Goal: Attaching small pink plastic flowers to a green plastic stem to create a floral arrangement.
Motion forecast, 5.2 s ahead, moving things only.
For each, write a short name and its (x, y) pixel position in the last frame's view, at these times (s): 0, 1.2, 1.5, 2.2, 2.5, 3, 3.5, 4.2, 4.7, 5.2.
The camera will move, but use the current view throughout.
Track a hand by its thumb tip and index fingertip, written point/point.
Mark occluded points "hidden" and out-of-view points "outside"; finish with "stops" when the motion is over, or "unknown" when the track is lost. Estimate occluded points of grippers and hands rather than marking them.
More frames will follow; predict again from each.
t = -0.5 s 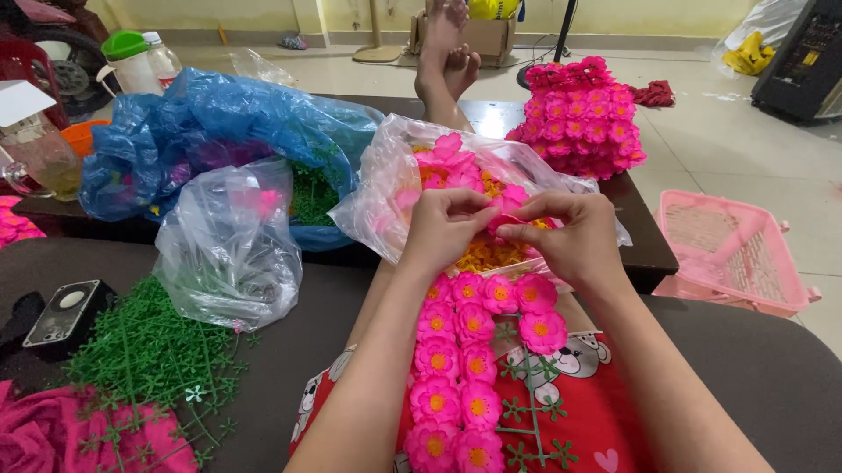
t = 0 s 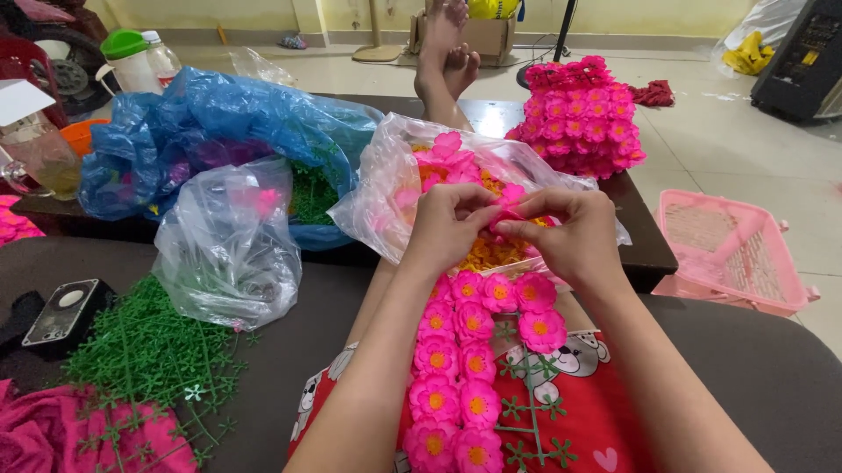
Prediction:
green plastic stem grid with pink flowers: (487, 373) (486, 373) (498, 349) (528, 287) (513, 278) (493, 270) stops
small pink plastic flower: (508, 210) (545, 201) (551, 204) (559, 225) (551, 222) (537, 230) (576, 172) (501, 229) stops
left hand: (494, 207)/(501, 199) (528, 275)/(524, 273) (529, 255)/(529, 256) (535, 234)/(512, 235) (514, 193)/(492, 203) (500, 207)/(496, 224) (504, 229)/(498, 228) (490, 215)/(493, 205) (490, 226)/(495, 213) (496, 223)/(495, 215)
right hand: (496, 230)/(510, 210) (523, 205)/(539, 193) (543, 196)/(551, 201) (534, 195)/(546, 189) (538, 192)/(545, 190) (532, 201)/(556, 202) (550, 164)/(564, 156) (495, 239)/(509, 221) stops

